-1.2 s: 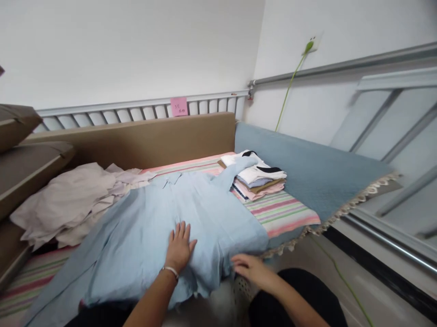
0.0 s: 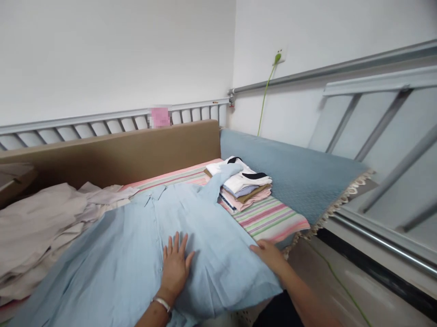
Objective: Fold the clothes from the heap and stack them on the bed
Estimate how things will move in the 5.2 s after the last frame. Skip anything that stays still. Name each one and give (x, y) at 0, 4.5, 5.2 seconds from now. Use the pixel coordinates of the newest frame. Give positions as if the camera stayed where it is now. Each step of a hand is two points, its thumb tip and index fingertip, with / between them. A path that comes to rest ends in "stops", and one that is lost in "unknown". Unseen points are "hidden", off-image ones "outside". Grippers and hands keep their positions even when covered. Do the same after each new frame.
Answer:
light blue collared shirt: (164, 250) (130, 278) (146, 244)
left hand: (192, 255)/(188, 238) outside/(130, 324) (116, 224)/(118, 214)

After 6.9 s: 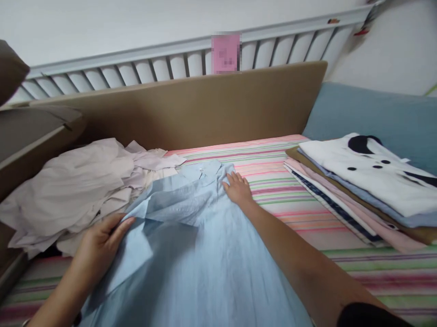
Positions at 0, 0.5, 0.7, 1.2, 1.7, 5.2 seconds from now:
light blue collared shirt: (201, 250) (189, 250) (189, 250) (188, 265) (183, 282) (191, 247)
right hand: (224, 182)/(228, 174) (231, 182)/(228, 174) (231, 182)/(229, 174) (247, 197)/(242, 189) outside unknown

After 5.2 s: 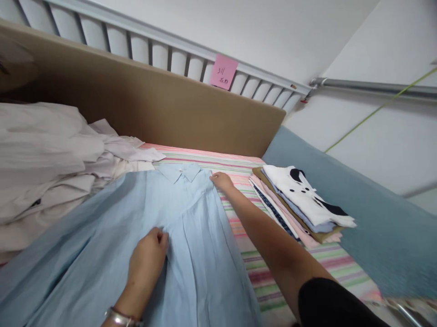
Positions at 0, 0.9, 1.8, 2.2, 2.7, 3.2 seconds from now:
light blue collared shirt: (164, 250) (161, 265) (155, 289) (162, 308) (161, 295) (156, 293)
left hand: (165, 234)/(163, 243) (170, 257)/(177, 243) outside outside outside outside

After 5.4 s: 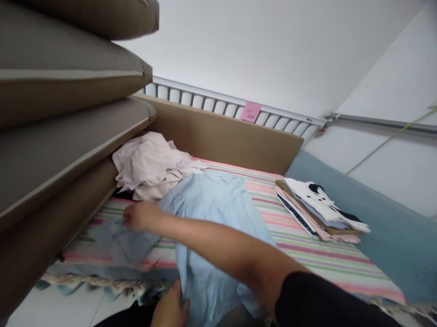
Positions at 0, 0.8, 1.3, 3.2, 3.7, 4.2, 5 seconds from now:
light blue collared shirt: (215, 227) (255, 234) (256, 232) (228, 207) (229, 203) (231, 216) (237, 219)
left hand: (182, 303)/(186, 285) (247, 289)/(245, 272) (257, 292)/(253, 275) unknown

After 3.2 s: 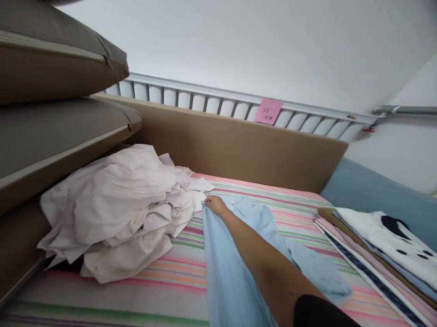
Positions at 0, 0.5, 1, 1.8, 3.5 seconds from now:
light blue collared shirt: (249, 259) (251, 258) (258, 283) (273, 305) outside
right hand: (207, 204)/(204, 202) (199, 211)/(198, 205) (290, 229)/(278, 220) (328, 237)/(328, 238) unknown

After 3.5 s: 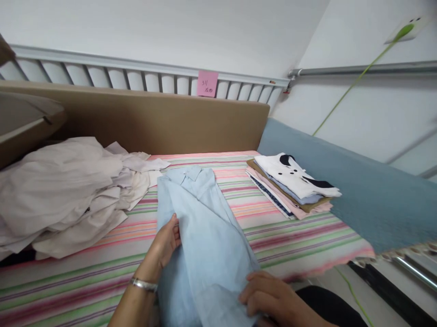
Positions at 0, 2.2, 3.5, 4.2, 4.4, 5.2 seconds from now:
light blue collared shirt: (203, 241) (208, 274) (204, 234) (205, 231) stops
left hand: (178, 215)/(187, 220) outside (168, 245)/(171, 239) (161, 270)/(156, 267) (161, 292)/(155, 291) (159, 306)/(152, 319)
right hand: (258, 319)/(251, 324) outside (238, 215)/(234, 208) (257, 232)/(251, 225) (272, 257)/(265, 253) (257, 268)/(264, 272)

